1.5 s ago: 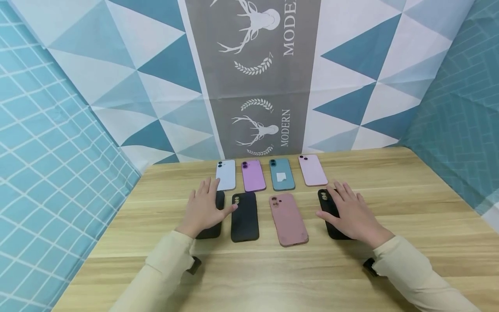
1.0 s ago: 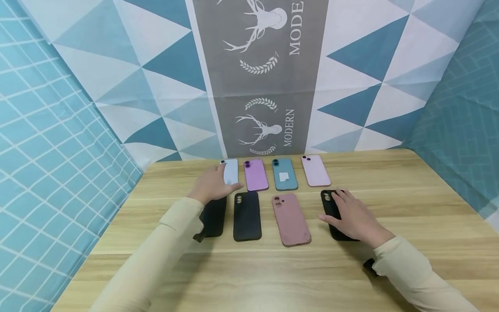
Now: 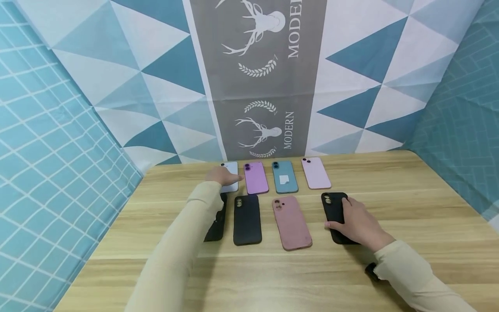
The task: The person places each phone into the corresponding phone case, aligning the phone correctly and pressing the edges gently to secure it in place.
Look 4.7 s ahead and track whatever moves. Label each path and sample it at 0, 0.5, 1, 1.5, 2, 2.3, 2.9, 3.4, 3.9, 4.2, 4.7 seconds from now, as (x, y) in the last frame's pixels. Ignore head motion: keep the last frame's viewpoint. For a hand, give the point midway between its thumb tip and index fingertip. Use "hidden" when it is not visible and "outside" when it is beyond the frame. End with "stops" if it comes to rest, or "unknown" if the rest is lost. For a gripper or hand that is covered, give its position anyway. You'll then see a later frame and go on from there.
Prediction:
light blue phone: (230, 176) (230, 175) (229, 174) (230, 174) (230, 175) (231, 174) (232, 172) (232, 172) (228, 171) (232, 173) (247, 180)
black phone case: (340, 218) (340, 218) (339, 216) (338, 216) (338, 216) (341, 216) (343, 216) (347, 219) (348, 219) (346, 215) (339, 203)
left hand: (230, 180) (229, 183) (226, 185) (227, 183) (225, 181) (227, 180) (221, 175) (217, 171) (215, 171) (218, 174) (234, 182)
right hand: (332, 213) (337, 221) (337, 219) (336, 215) (336, 216) (340, 211) (343, 209) (344, 209) (342, 209) (340, 205) (337, 195)

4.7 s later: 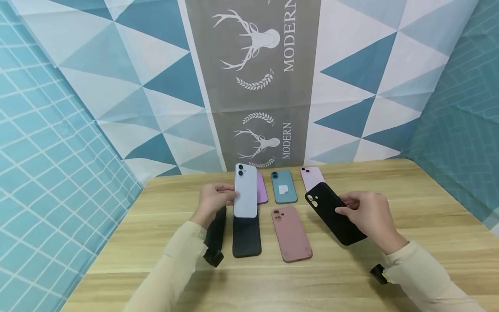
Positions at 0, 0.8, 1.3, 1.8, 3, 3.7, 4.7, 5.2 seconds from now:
light blue phone: (246, 191) (263, 201) (269, 202) (269, 203) (274, 206) (275, 207) (275, 210) (288, 212)
black phone case: (337, 213) (310, 205) (293, 205) (288, 204) (289, 206) (289, 207) (287, 209) (288, 212)
left hand: (233, 193) (248, 204) (257, 205) (262, 207) (269, 209) (269, 209) (267, 209) (271, 214)
right hand: (336, 205) (318, 199) (303, 198) (299, 199) (300, 198) (295, 199) (293, 201) (293, 203)

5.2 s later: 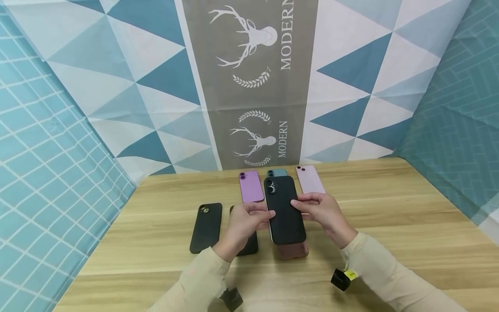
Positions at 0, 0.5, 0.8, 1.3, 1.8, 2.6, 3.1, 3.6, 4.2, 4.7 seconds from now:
light blue phone: (285, 211) (280, 204) (277, 202) (277, 204) (278, 206) (281, 200) stops
black phone case: (285, 211) (280, 204) (277, 202) (277, 204) (278, 206) (281, 200) stops
left hand: (268, 213) (262, 206) (261, 204) (261, 205) (261, 212) (270, 224) (269, 220) stops
right hand: (290, 202) (287, 206) (282, 219) (279, 221) (279, 224) (281, 219) (282, 216) (281, 217) (282, 212) (282, 217)

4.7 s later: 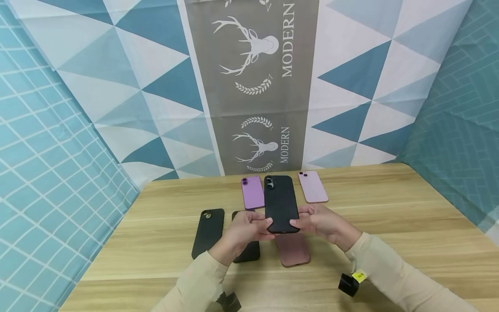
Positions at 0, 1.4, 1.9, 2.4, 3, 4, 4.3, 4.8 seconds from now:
light blue phone: (281, 204) (280, 210) (285, 215) (284, 217) (286, 219) (285, 226) stops
black phone case: (281, 204) (280, 210) (285, 215) (284, 217) (286, 219) (285, 226) stops
right hand: (284, 222) (283, 215) (285, 213) (284, 214) (289, 207) (286, 215) stops

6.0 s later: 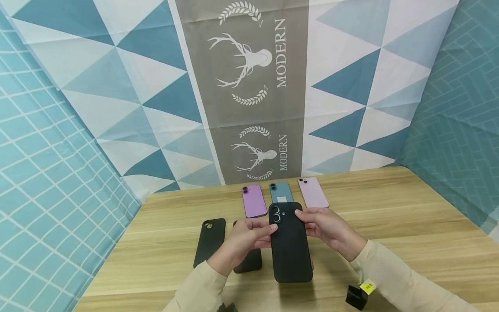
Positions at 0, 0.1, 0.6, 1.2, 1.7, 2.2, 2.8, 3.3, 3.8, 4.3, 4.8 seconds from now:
left hand: (273, 229) (272, 226) (268, 221) (268, 222) (271, 223) (271, 224) (270, 223) (270, 220) (269, 215) stops
right hand: (290, 217) (289, 216) (287, 218) (286, 213) (291, 212) (291, 214) (288, 218) (286, 227) stops

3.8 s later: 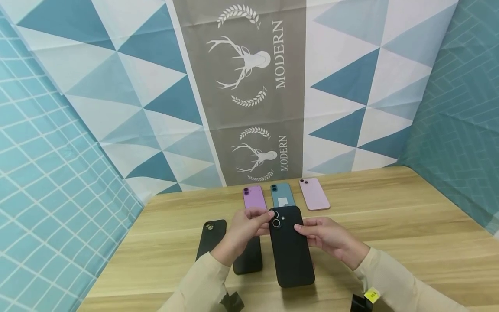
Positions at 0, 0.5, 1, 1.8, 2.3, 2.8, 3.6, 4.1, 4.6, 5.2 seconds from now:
light blue phone: (291, 246) (290, 247) (291, 244) (289, 234) (288, 225) (288, 227) (322, 230) (341, 234) (349, 239) (349, 242)
black phone case: (291, 246) (290, 247) (291, 244) (289, 234) (288, 225) (288, 227) (322, 230) (341, 234) (349, 239) (349, 242)
left hand: (269, 216) (267, 216) (270, 217) (274, 244) (272, 235) (272, 237) (253, 233) (228, 233) (212, 237) (210, 247)
right hand: (287, 230) (285, 230) (287, 228) (288, 217) (288, 218) (288, 228) (327, 228) (346, 232) (355, 235) (354, 238)

